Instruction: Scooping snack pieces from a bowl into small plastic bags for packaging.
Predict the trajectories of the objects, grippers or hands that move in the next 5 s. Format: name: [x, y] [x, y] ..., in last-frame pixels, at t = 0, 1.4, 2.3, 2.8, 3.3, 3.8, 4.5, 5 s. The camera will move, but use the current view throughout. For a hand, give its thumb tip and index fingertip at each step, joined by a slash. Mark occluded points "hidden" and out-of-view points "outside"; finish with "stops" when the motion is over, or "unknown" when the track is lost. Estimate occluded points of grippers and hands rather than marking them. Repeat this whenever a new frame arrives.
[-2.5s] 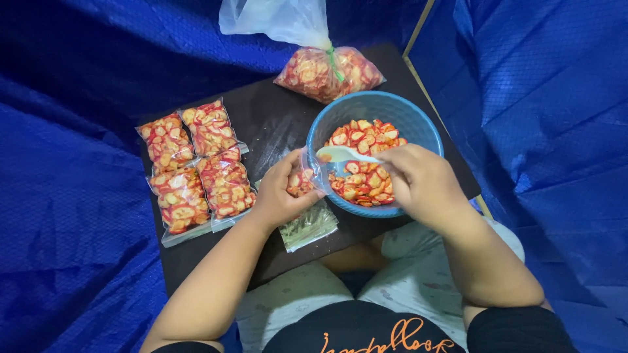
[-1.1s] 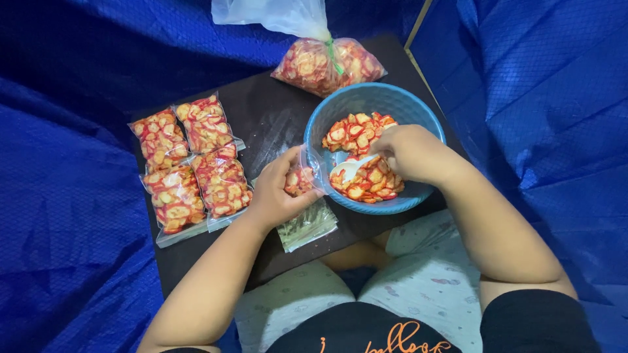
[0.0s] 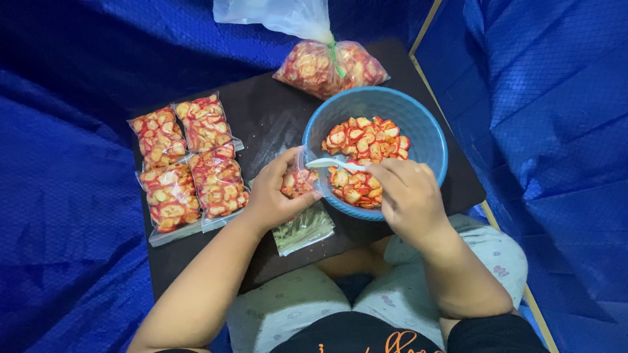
white plastic spoon: [343, 165] [360, 156] [372, 147] [369, 144] [382, 142] [394, 129] [387, 152] [397, 141]
right hand: [383, 178]/[365, 166] [395, 170]/[386, 158] [407, 161]/[391, 151] [405, 161]/[388, 147] [415, 164]/[401, 147] [429, 144]/[411, 131] [406, 157]/[402, 158] [426, 136]/[419, 138]

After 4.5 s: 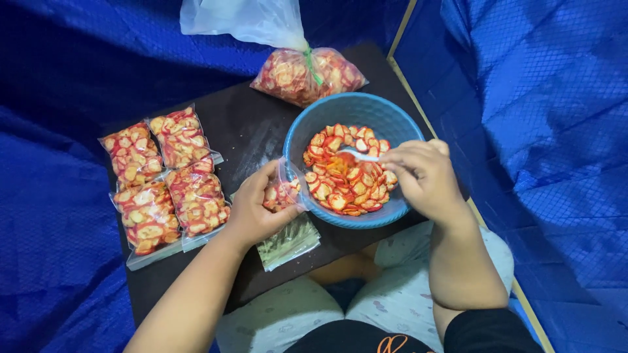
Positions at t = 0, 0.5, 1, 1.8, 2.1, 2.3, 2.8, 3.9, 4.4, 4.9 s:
white plastic spoon: [368, 158] [378, 146] [364, 141] [344, 167] [364, 155] [353, 154] [339, 168] [334, 168] [341, 178] [355, 163]
right hand: [388, 161]/[383, 163] [406, 140]/[399, 142] [384, 152]/[377, 150] [371, 167]/[367, 169] [399, 155]/[395, 155] [374, 164]/[371, 158] [366, 174]/[359, 172] [379, 183]/[374, 176] [364, 180]/[362, 180] [390, 157]/[386, 153]

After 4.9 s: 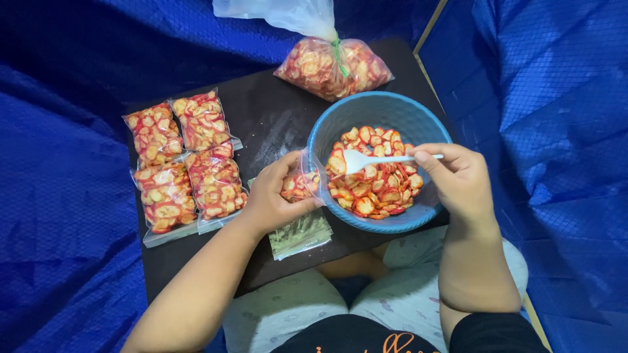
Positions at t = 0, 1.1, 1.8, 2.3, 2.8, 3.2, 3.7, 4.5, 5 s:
white plastic spoon: [378, 160] [370, 153] [366, 166] [361, 163] [363, 175] [377, 159] [366, 161] [375, 156] [361, 173]
right hand: [415, 156]/[411, 152] [398, 161]/[394, 160] [401, 166]/[395, 161] [405, 184]/[402, 176] [394, 177]/[390, 177] [416, 158]/[411, 155] [415, 169]/[411, 165] [403, 165]/[399, 163] [390, 178]/[385, 178]

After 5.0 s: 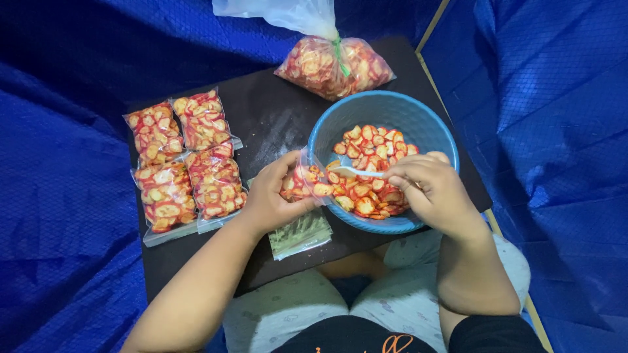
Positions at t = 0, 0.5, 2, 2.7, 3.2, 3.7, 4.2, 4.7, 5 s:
white plastic spoon: [362, 173] [370, 166] [373, 162] [365, 172] [373, 156] [361, 159] [367, 175] [363, 176] [365, 170]
left hand: [325, 207]/[304, 155] [323, 207]/[304, 155] [321, 208]/[297, 143] [320, 207]/[296, 152] [324, 211]/[292, 142] [325, 207]/[300, 155] [317, 199]/[296, 152] [317, 201]/[289, 148] [321, 212]/[282, 138]
right hand: [390, 177]/[386, 178] [409, 161]/[402, 160] [393, 171]/[392, 170] [385, 184]/[379, 179] [411, 166]/[405, 162] [402, 190]/[397, 180] [388, 185]/[384, 183] [395, 182]/[389, 181] [387, 185]/[383, 182]

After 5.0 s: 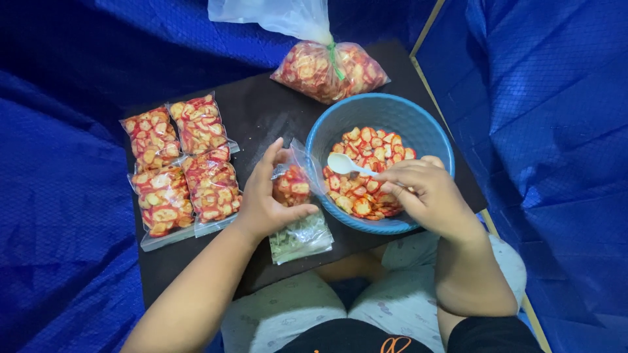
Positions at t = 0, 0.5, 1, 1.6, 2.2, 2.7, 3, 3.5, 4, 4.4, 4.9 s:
white plastic spoon: [361, 171] [360, 173] [358, 178] [358, 177] [367, 151] [362, 171] [367, 165] [365, 169] [364, 171] [365, 170] [361, 178]
left hand: [318, 214]/[279, 140] [318, 209]/[293, 150] [313, 207]/[293, 156] [317, 213]/[295, 151] [309, 202]/[290, 152] [314, 209]/[302, 163] [308, 196]/[285, 149] [313, 203]/[293, 155] stops
right hand: [383, 185]/[379, 183] [387, 184]/[379, 182] [391, 185]/[381, 185] [394, 180]/[386, 182] [405, 178]/[397, 168] [387, 178]/[385, 177] [400, 170]/[392, 171] [398, 172]/[390, 175] [392, 179]/[386, 179] [390, 181]/[386, 181] [390, 185]/[384, 188]

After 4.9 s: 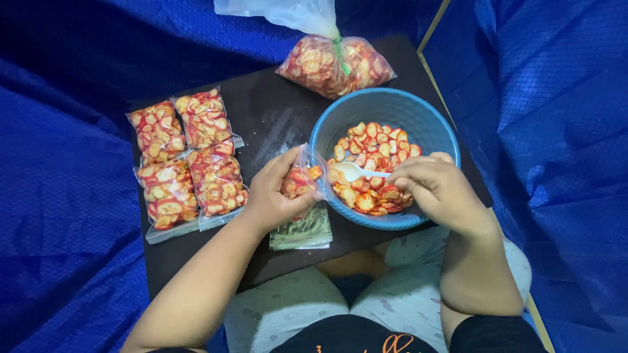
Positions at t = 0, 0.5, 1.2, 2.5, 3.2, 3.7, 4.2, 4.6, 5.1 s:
white plastic spoon: [367, 174] [375, 153] [368, 171] [382, 152] [374, 159] [381, 156] [367, 158] [369, 183] [373, 188]
left hand: [322, 200]/[301, 149] [322, 202]/[301, 149] [320, 202]/[297, 146] [322, 202]/[304, 152] [326, 212]/[305, 151] [326, 206]/[304, 146] [320, 201]/[306, 152] [318, 194]/[293, 145] [322, 200]/[302, 169]
right hand: [396, 180]/[390, 183] [422, 164]/[410, 165] [399, 175]/[393, 178] [436, 146]/[421, 148] [396, 150]/[395, 157] [426, 140]/[415, 147] [409, 190]/[400, 181] [380, 209]/[380, 204] [337, 255]/[360, 202]

